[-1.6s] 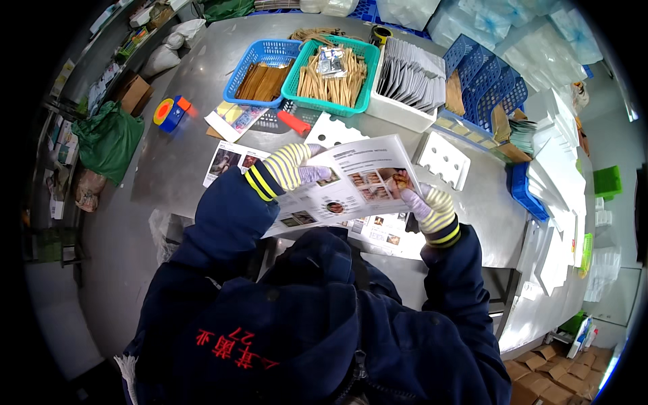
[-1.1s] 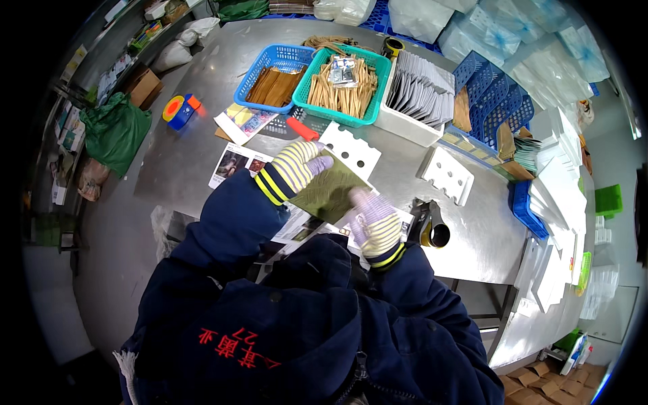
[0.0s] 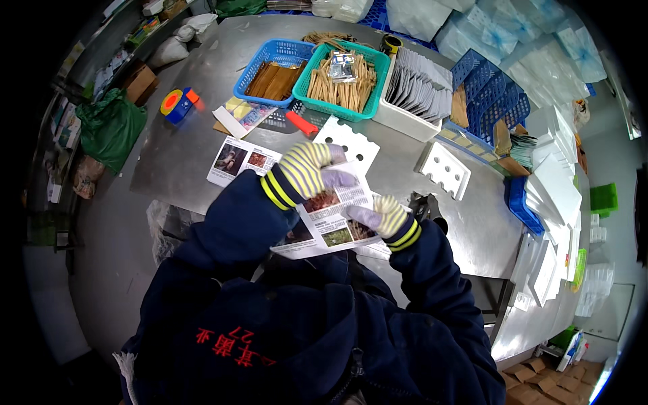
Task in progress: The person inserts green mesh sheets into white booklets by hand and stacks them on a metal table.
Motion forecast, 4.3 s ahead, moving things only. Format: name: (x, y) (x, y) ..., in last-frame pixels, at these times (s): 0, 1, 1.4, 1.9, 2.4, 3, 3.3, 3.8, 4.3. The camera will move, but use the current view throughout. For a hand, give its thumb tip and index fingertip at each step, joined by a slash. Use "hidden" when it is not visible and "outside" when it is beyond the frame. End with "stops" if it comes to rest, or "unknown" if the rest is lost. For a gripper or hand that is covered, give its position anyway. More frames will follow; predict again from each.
green and white folding brochure: (326, 217) (292, 176) (304, 153) (405, 94) hidden hidden hidden hidden hidden
green and white folding brochure: (241, 162) (241, 162) (241, 162) (241, 162) (241, 162) (241, 162) (357, 174) (361, 180) (365, 201)
left hand: (348, 182)/(347, 172) (286, 150)/(294, 142) (271, 136)/(278, 131) (276, 173)/(280, 171) (297, 189)/(302, 188) (347, 227)/(349, 228) (398, 218)/(385, 202) (394, 216)/(384, 208) (349, 200)/(343, 199)
right hand: (353, 213)/(342, 198) (314, 190)/(319, 186) (344, 145)/(343, 144) (418, 85)/(428, 79) (408, 118)/(412, 112) (388, 251)/(403, 238) (369, 252)/(391, 228) (369, 252)/(386, 228) (369, 207)/(366, 210)

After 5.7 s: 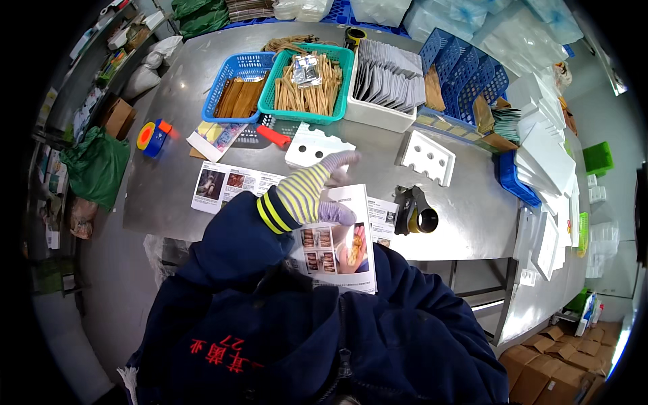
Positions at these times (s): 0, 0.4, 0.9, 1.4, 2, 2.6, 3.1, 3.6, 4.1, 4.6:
green and white folding brochure: (334, 243) (336, 204) (311, 182) (319, 227) (295, 207) (280, 191) (306, 164) (371, 89) hidden hidden
left hand: (353, 223)/(355, 173) (337, 190)/(330, 179) (313, 165)/(312, 155) (314, 215)/(315, 188) (281, 172)/(280, 155) (258, 162)/(269, 153) (262, 139)/(268, 134) (261, 188)/(265, 183) (272, 193)/(278, 190) (326, 228)/(330, 230)
right hand: (340, 223)/(316, 232) (365, 210)/(357, 201) (316, 221)/(319, 187) (344, 169)/(329, 178) (310, 209)/(306, 204) (271, 208)/(277, 168) (324, 161)/(324, 153) (373, 79)/(385, 69) (383, 113)/(389, 108) (377, 249)/(393, 234)

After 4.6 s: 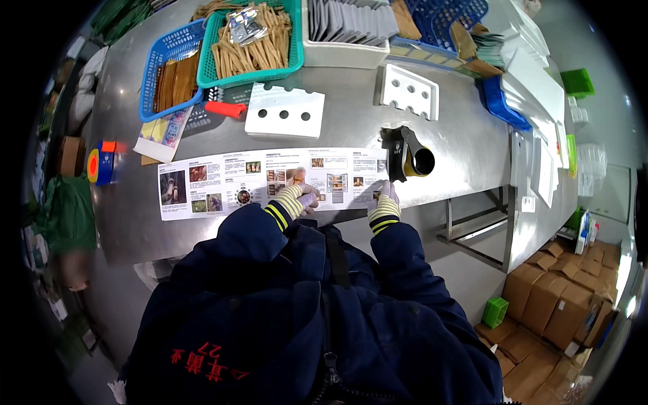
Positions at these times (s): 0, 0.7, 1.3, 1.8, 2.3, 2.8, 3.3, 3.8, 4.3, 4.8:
green and white folding brochure: (271, 181) (273, 179) (271, 175) (310, 178) (294, 149) (334, 196) (323, 193) (306, 155) (315, 173) (313, 216)
left hand: (314, 196)/(318, 196) (359, 179)/(344, 167) (362, 166)/(355, 165) (300, 170)/(289, 155) (308, 107)/(292, 106) (344, 182)/(338, 157) (343, 172)/(325, 157) (288, 123)/(302, 114) (309, 158)/(307, 148) (314, 196)/(306, 169)
right hand: (373, 201)/(386, 180) (361, 211)/(380, 180) (360, 219)/(368, 188) (329, 175)/(332, 174) (354, 176)/(354, 179) (371, 121)/(354, 132) (342, 188)/(325, 185) (350, 189)/(332, 165) (353, 140)/(352, 136) (305, 193)/(269, 208)

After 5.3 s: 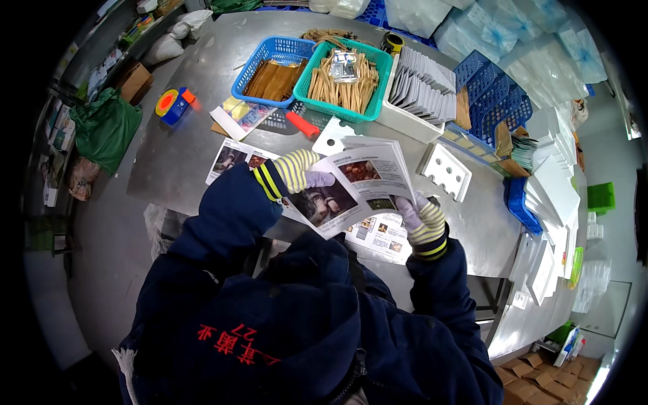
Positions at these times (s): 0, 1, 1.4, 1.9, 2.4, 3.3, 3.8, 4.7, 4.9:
green and white folding brochure: (350, 188) (322, 155) (411, 92) hidden hidden hidden hidden hidden hidden
green and white folding brochure: (239, 160) (239, 160) (239, 160) (239, 160) (239, 160) (239, 160) (239, 160) (321, 193) (318, 194)
left hand: (334, 180)/(333, 170) (287, 142)/(296, 139) (292, 172)/(299, 172) (312, 173)/(316, 173) (387, 108)/(370, 89) (427, 123)/(434, 98) (415, 117)/(414, 93) (383, 217)/(378, 210) (389, 211)/(378, 209)
right hand: (399, 203)/(392, 191) (351, 172)/(355, 166) (427, 89)/(434, 91) (385, 85)/(403, 88) (420, 108)/(425, 105) (440, 106)/(448, 108) (445, 153)/(446, 145) (365, 251)/(386, 227) (355, 253)/(372, 225)

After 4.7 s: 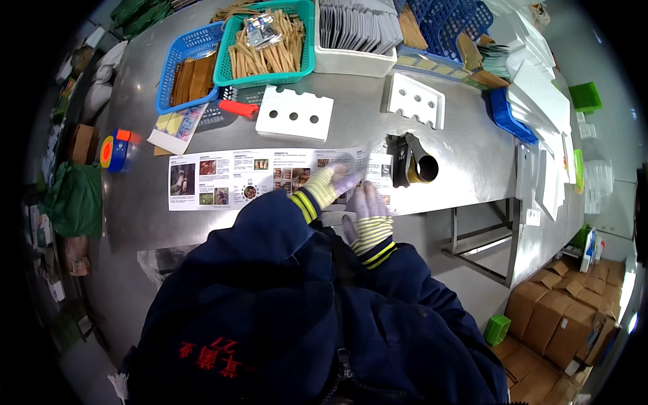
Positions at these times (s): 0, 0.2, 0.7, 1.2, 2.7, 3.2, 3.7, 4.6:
green and white folding brochure: (277, 176) (274, 176) (280, 176) (280, 175) (333, 151) (329, 219) (313, 191) (325, 176)
left hand: (355, 177)/(349, 168) (361, 167)/(350, 167) (366, 166)/(359, 168) (366, 167)/(360, 170) (344, 98)/(328, 100) (345, 215)/(335, 140) (315, 157)/(303, 149) (311, 203)/(311, 186)
right hand: (347, 220)/(362, 188) (337, 227)/(344, 192) (349, 224)/(354, 192) (353, 223)/(359, 192) (358, 128)/(365, 113) (327, 209)/(296, 235) (369, 202)/(354, 193) (356, 144)/(357, 147)

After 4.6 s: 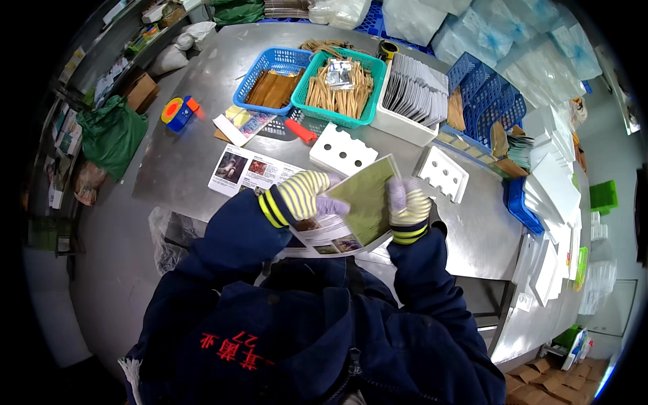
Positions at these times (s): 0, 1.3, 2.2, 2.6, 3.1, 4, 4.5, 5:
green and white folding brochure: (356, 206) (311, 185) (405, 87) hidden hidden hidden hidden hidden
green and white folding brochure: (257, 174) (257, 174) (257, 174) (257, 174) (257, 174) (352, 201) (352, 193) (340, 158)
left hand: (349, 208)/(351, 200) (317, 165)/(319, 161) (276, 166)/(282, 164) (277, 182)/(283, 181) (334, 206)/(339, 208) (346, 204)/(342, 202) (345, 196)/(338, 193) (358, 141)/(352, 140)
right hand: (391, 183)/(390, 188) (319, 223)/(322, 195) (416, 91)/(426, 92) (390, 86)/(403, 89) (394, 233)/(404, 222) (370, 225)/(378, 220) (355, 207)/(355, 204) (363, 183)/(362, 191)

